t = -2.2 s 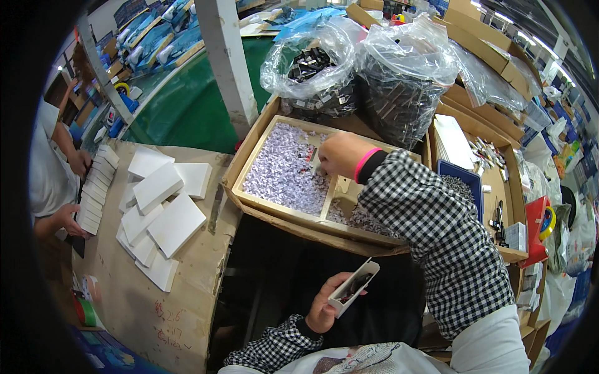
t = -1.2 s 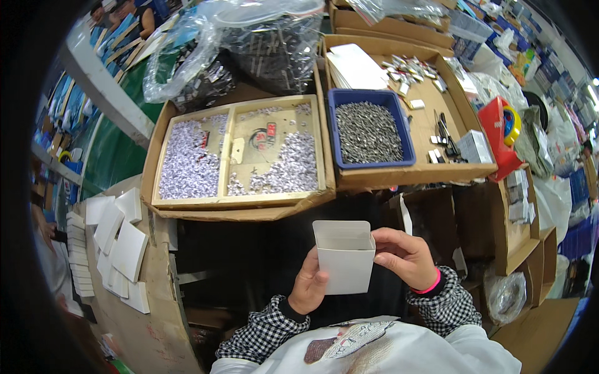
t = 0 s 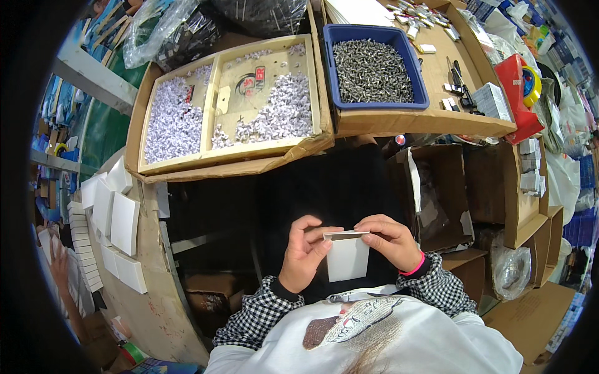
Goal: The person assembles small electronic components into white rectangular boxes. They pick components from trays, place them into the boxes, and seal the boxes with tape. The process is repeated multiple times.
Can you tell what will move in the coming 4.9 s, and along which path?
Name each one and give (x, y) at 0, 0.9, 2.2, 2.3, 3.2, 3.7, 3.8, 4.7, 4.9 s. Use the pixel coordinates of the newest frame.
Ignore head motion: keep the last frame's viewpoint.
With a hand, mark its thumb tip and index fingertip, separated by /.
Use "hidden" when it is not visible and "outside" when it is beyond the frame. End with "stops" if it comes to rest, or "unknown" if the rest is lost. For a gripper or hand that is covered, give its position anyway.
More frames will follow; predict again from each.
small white cardboard box: (347, 255) (364, 238) (351, 252) (350, 253) (358, 253) (361, 254) (361, 254) (357, 246) (351, 243)
piece of clear tape: hidden hidden hidden hidden hidden (542, 115) (537, 124) (386, 214) (363, 230)
left hand: (329, 242)/(333, 232) (378, 258)/(349, 213) (341, 260)/(339, 239) (340, 262)/(338, 243) (334, 242)/(335, 231) (335, 241)/(338, 232) (334, 240)/(338, 231) (342, 246)/(342, 231) (339, 247)/(338, 228)
right hand: (365, 240)/(358, 231) (368, 237)/(365, 225) (363, 251)/(360, 238) (361, 253)/(359, 242) (539, 113)/(530, 114) (549, 113)/(541, 118) (547, 128)/(538, 130) (394, 219)/(384, 218) (369, 234)/(362, 215)

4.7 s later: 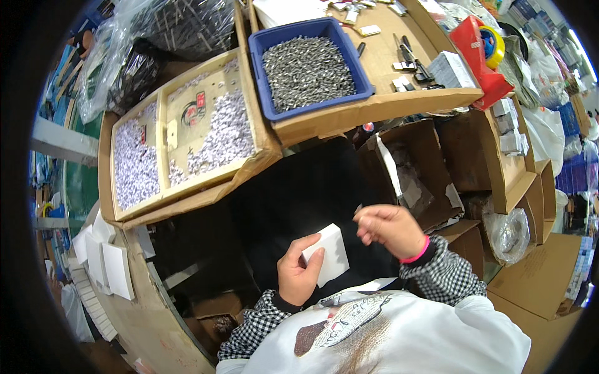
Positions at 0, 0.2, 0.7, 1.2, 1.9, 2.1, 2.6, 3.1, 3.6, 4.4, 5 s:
small white cardboard box: (328, 253) (325, 251) (324, 250) (327, 254) (323, 257) (310, 257) (180, 291) (108, 296) stops
small white cardboard box: (290, 9) (290, 9) (290, 9) (290, 9) (290, 9) (290, 9) (290, 9) (290, 9) (290, 9) outside (267, 234)
piece of clear tape: (358, 211) (337, 232) (323, 247) (323, 250) hidden hidden hidden hidden hidden hidden hidden
left hand: (321, 251)/(317, 236) (318, 253)/(312, 234) (320, 258)/(313, 237) (320, 258)/(319, 240) (320, 254)/(314, 236) (301, 250)/(296, 228) (97, 294)/(78, 288) (216, 235)/(216, 227) (291, 244)/(296, 239) (280, 239)/(281, 229) (303, 287)/(291, 186)
right hand: (367, 214)/(357, 215) (343, 235)/(335, 216) (331, 242)/(330, 216) (329, 247)/(327, 223) (329, 266)/(325, 244) (337, 255)/(330, 231) (320, 255)/(311, 245) (355, 120)/(347, 117) (349, 13)/(349, 13) outside (323, 223)/(312, 199)

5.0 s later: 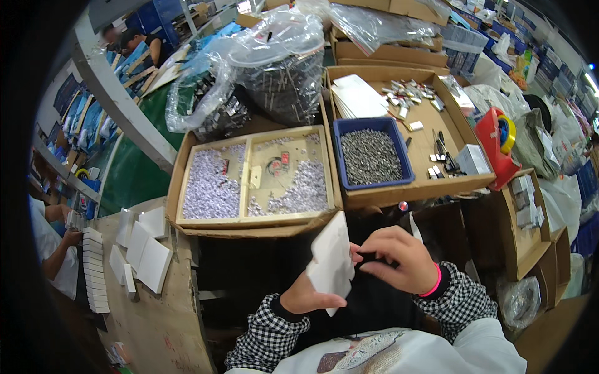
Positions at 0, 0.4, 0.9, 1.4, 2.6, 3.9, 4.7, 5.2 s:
small white cardboard box: (331, 262) (361, 283) (364, 286) (366, 284) (364, 284) (359, 271) (363, 286) (359, 295)
left hand: (347, 305)/(348, 237) (369, 320)/(361, 252) (342, 291)/(368, 261) (350, 295)/(353, 280) (348, 284)/(349, 273) (372, 290)/(342, 252) (367, 291)/(350, 260) (361, 297)/(351, 277)
right hand: (367, 266)/(364, 246) (366, 305)/(369, 284) (388, 277)/(384, 258) (382, 283)/(377, 266) (380, 283)/(377, 263) (367, 271)/(367, 260) (372, 282)/(368, 262) (371, 289)/(369, 275)

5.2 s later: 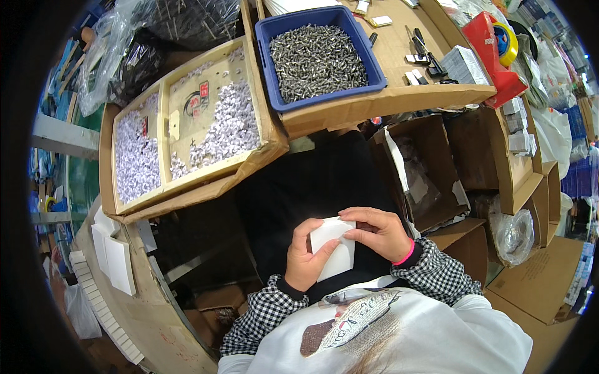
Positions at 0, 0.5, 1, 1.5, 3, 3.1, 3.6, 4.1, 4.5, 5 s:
small white cardboard box: (333, 247) (332, 246) (328, 240) (329, 242) (325, 233) (324, 233) (325, 233) (318, 247) (334, 235) (376, 244)
piece of clear tape: hidden hidden hidden (511, 75) (337, 223) (335, 224) (327, 225) hidden hidden hidden
left hand: (337, 245)/(320, 222) (323, 238)/(309, 213) (321, 223)/(310, 208) (321, 225)/(309, 208) (329, 239)/(315, 217) (329, 241)/(314, 218) (326, 244)/(321, 221) (315, 242)/(310, 224) (319, 217)/(307, 179) (365, 264)/(378, 218)
right hand: (347, 235)/(343, 217) (350, 230)/(343, 208) (462, 135)/(462, 122) (522, 75)/(512, 73) (344, 224)/(340, 196) (340, 225)/(338, 198) (333, 227)/(333, 206) (320, 244)/(322, 217) (331, 217)/(326, 187) (449, 107)/(439, 99)

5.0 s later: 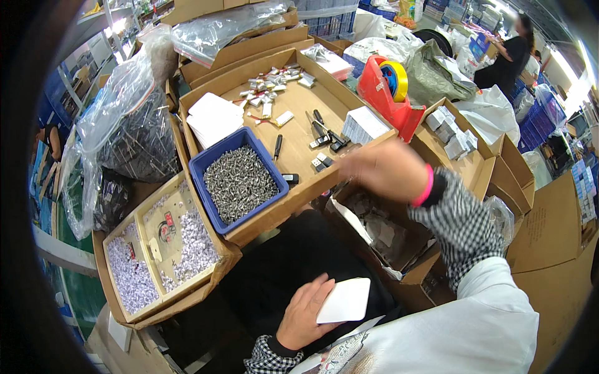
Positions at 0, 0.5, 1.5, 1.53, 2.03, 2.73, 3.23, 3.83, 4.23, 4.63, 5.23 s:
small white cardboard box: (343, 301) (320, 297) (317, 294) (317, 293) (317, 293) (307, 295) (306, 297) (295, 296) (304, 295) (304, 299) (311, 298)
folded paper leaflet: (367, 122) (366, 123) (377, 121) (377, 121) (347, 84) hidden hidden (294, 91) (272, 268) (277, 286) (294, 285)
small silver battery with wire: (284, 118) (284, 118) (284, 118) (284, 118) (284, 118) hidden hidden (290, 108) (280, 271) (283, 292) (302, 285)
left hand: (342, 319)/(335, 281) (337, 316)/(315, 281) (331, 312)/(313, 280) (331, 312)/(313, 280) (328, 310)/(313, 280) (320, 313)/(301, 282) (319, 315)/(300, 285) (280, 315)/(300, 284) (273, 306)/(305, 280) (272, 303)/(309, 286) (288, 304)/(312, 289)
right hand: (352, 174)/(343, 170) (379, 114)/(374, 107) (390, 127)/(369, 102) (390, 127)/(368, 104) (357, 89)/(353, 80) (261, 122)/(269, 119) (264, 130)/(270, 125) (307, 94)/(299, 82) (306, 250)/(288, 243) (311, 274)/(296, 268) (321, 269)/(308, 269)

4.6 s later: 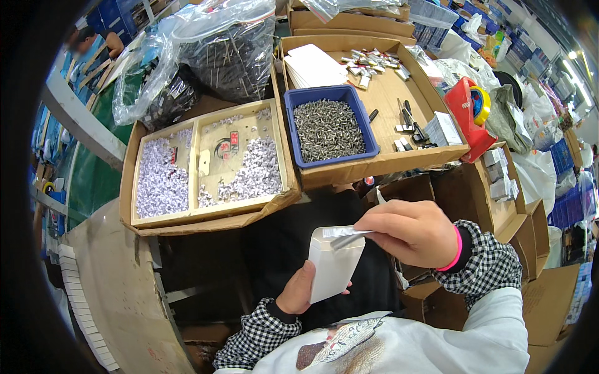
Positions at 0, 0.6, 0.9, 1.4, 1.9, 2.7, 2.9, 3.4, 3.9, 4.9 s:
small white cardboard box: (334, 265) (339, 267) (334, 267) (330, 261) (327, 260) (315, 253) (321, 251) (320, 263) (314, 261) (307, 270)
folded paper leaflet: (345, 233) (344, 244) (338, 240) (334, 246) (332, 250) (324, 243) (321, 241) hidden hidden hidden
small black screwdriver: (373, 116) (373, 116) (373, 116) (373, 116) (373, 116) (406, 112) (375, 211) (335, 242) hidden hidden
black USB charger: (377, 149) (377, 149) (377, 149) (377, 149) (367, 143) (419, 110) (405, 140) (351, 235) hidden hidden
left hand: (306, 256)/(341, 255) (318, 263)/(340, 259) (317, 264)/(337, 258) (309, 260)/(336, 254) (307, 260)/(332, 252) (293, 266)/(324, 243) (299, 267)/(322, 237) (295, 274)/(329, 240) (285, 276)/(329, 244) (293, 277)/(289, 255)
right hand: (372, 236)/(364, 224) (370, 239)/(358, 234) (358, 241)/(344, 231) (368, 237)/(352, 237) (370, 148)/(366, 139) (405, 118)/(402, 106) (379, 217)/(375, 203) (326, 251)/(321, 234) (350, 245)/(343, 226) (327, 133)/(330, 128)

